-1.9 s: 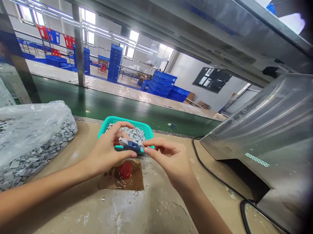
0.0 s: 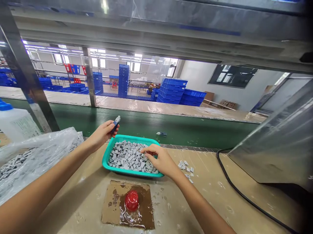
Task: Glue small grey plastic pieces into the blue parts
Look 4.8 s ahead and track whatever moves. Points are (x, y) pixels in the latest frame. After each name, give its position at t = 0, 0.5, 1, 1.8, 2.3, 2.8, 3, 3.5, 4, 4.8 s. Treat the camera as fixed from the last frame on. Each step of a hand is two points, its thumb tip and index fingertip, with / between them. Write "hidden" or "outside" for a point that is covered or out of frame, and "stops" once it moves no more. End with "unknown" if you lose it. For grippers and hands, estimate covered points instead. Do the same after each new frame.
blue plastic part with grey tip: (161, 134) (161, 134) (146, 141) (122, 153) (123, 166) (129, 176) (128, 178) (134, 184) (138, 195) (137, 192)
small grey plastic piece: hidden (167, 167) (170, 172) (164, 173) (152, 211) (151, 215) (150, 214) (151, 219) (151, 211) (157, 199)
left hand: (115, 123)/(118, 127) (118, 131)/(117, 129) (158, 127)/(157, 126) (123, 141)/(129, 141) (125, 163)/(134, 152) (134, 179)/(140, 164) (131, 177)/(139, 165) (136, 191)/(140, 177) (139, 200)/(145, 187) (139, 189)/(151, 192)
right hand: (146, 153)/(140, 153) (167, 166)/(170, 169) (171, 173)/(167, 171) (166, 174)/(167, 174) (158, 215)/(153, 213) (158, 217)/(153, 215) (157, 217)/(154, 216) (159, 222)/(157, 223) (158, 212)/(156, 213) (160, 200)/(161, 204)

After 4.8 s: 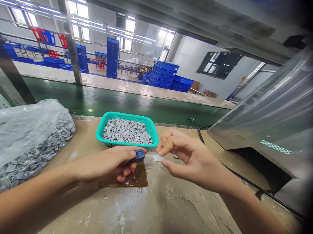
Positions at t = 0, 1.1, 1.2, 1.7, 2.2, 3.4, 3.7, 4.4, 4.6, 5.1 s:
blue plastic part with grey tip: (137, 156) (134, 165) (135, 164) (129, 113) (97, 103) (106, 103) (103, 105) (96, 111) stops
blue plastic part with grey tip: (190, 119) (190, 119) (190, 119) (190, 119) (190, 119) (190, 119) (190, 119) (161, 97) (205, 75) (136, 131)
small grey plastic piece: (158, 158) (139, 161) (138, 161) (131, 112) hidden hidden hidden hidden hidden hidden
left hand: (140, 152)/(150, 156) (141, 155)/(138, 171) (142, 156)/(140, 168) (126, 114)/(132, 112) (96, 100)/(103, 96) (111, 100)/(110, 102) (110, 112)/(110, 109) (147, 112)/(145, 111) (137, 104)/(138, 103) (149, 134)/(143, 143)
right hand: (161, 159)/(162, 162) (145, 160)/(142, 164) (146, 159)/(141, 164) (156, 148)/(147, 138) (138, 133)/(134, 124) (141, 136)/(134, 130) (142, 137)/(135, 134) (145, 128)/(139, 125) (147, 129)/(139, 128) (146, 136)/(143, 135)

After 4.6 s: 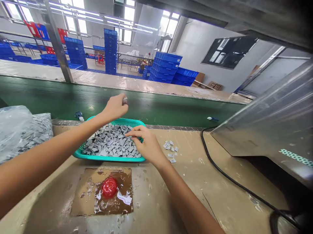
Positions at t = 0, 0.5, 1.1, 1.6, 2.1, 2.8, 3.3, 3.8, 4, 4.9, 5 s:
blue plastic part with grey tip: (125, 101) (71, 183) (63, 203) hidden hidden hidden hidden hidden hidden (71, 157) (83, 159)
small grey plastic piece: hidden hidden hidden (117, 215) (121, 209) (120, 212) (106, 203) (104, 187) (98, 175) hidden hidden
left hand: (124, 107)/(126, 105) (124, 154)/(119, 164) (107, 211)/(101, 219) (103, 170)/(113, 156) (92, 188)/(113, 167) (97, 183)/(112, 169) (90, 158)/(93, 145) (99, 184)/(107, 157) (99, 187)/(108, 163) (98, 151)/(105, 150) (100, 149)/(110, 147)
right hand: (134, 137)/(124, 137) (122, 156)/(115, 157) (114, 214)/outside (128, 216)/(120, 220) (128, 214)/(120, 217) (129, 214)/(119, 221) (123, 201)/(111, 207) (116, 192)/(95, 203) (111, 179)/(93, 185) (119, 170)/(93, 154) (124, 148)/(111, 140)

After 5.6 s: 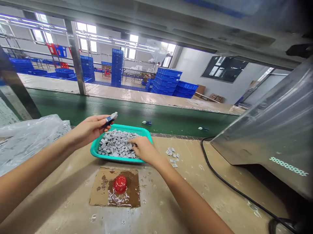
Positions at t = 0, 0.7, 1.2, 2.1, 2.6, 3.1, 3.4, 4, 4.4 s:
blue plastic part with grey tip: (110, 120) (101, 120) (95, 120) (95, 120) (95, 120) (95, 120) hidden hidden hidden
blue plastic part with grey tip: (147, 123) (147, 123) (137, 107) (104, 191) (101, 178) (100, 180) (108, 172) (110, 181) (112, 186)
small grey plastic piece: hidden (169, 149) (157, 154) (117, 208) (123, 199) (134, 198) (134, 198) (135, 198) (137, 188)
left hand: (111, 122)/(115, 121) (129, 112)/(129, 108) (141, 108)/(144, 110) (122, 216)/(116, 198) (114, 200)/(113, 179) (105, 194)/(119, 168) (111, 172)/(121, 160) (114, 186)/(117, 177) (118, 194)/(120, 176)
right hand: (134, 147)/(127, 143) (169, 148)/(169, 147) (158, 151)/(161, 143) (130, 211)/(116, 218) (134, 203)/(124, 209) (141, 200)/(134, 201) (141, 198)/(135, 200) (141, 198)/(135, 202) (144, 189)/(137, 192)

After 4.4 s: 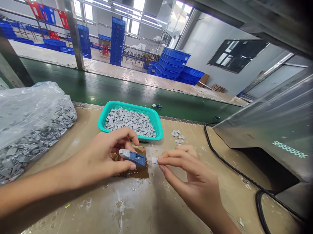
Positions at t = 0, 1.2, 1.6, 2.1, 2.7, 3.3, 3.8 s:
blue plastic part with grey tip: (133, 157) (105, 98) (104, 94) (104, 89) stops
blue plastic part with grey tip: (156, 106) (156, 106) (156, 106) (143, 89) (132, 152) (132, 154) (133, 148)
small grey plastic piece: hidden hidden hidden (154, 119) (159, 158) (151, 164) (156, 162)
left hand: (138, 165)/(138, 149) (106, 97)/(114, 90) (101, 89)/(101, 77) (136, 100)/(135, 98) (164, 160)/(156, 167) (158, 171)/(153, 172) (152, 163)/(150, 152)
right hand: (162, 162)/(156, 164) (149, 122)/(143, 119) (149, 128)/(141, 129) (154, 122)/(152, 121) (166, 157)/(157, 154) (163, 172)/(155, 171) (166, 167)/(160, 171)

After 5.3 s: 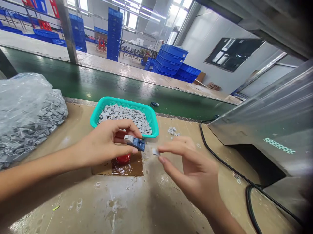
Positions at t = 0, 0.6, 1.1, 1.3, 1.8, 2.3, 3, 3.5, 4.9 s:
blue plastic part with grey tip: (135, 142) (132, 132) (121, 106) (109, 96) hidden hidden (69, 89) (69, 89) hidden
blue plastic part with grey tip: (155, 104) (155, 104) (155, 104) (155, 104) (155, 104) (125, 74) (127, 129) (128, 143) (136, 134)
small grey plastic piece: (156, 152) (139, 137) hidden hidden hidden hidden hidden hidden hidden
left hand: (139, 149)/(140, 141) (142, 141)/(141, 132) (124, 111)/(131, 108) (114, 103)/(121, 98) (114, 91)/(114, 86) (127, 77)/(129, 81) (144, 137)/(130, 137) (150, 149)/(138, 149) (142, 144)/(142, 131)
right hand: (162, 155)/(158, 152) (149, 148)/(140, 140) (149, 124)/(144, 110) (137, 124)/(133, 119) (139, 126)/(131, 125) (137, 128)/(129, 125) (144, 137)/(139, 140) (152, 146)/(143, 152) (149, 167)/(143, 174)

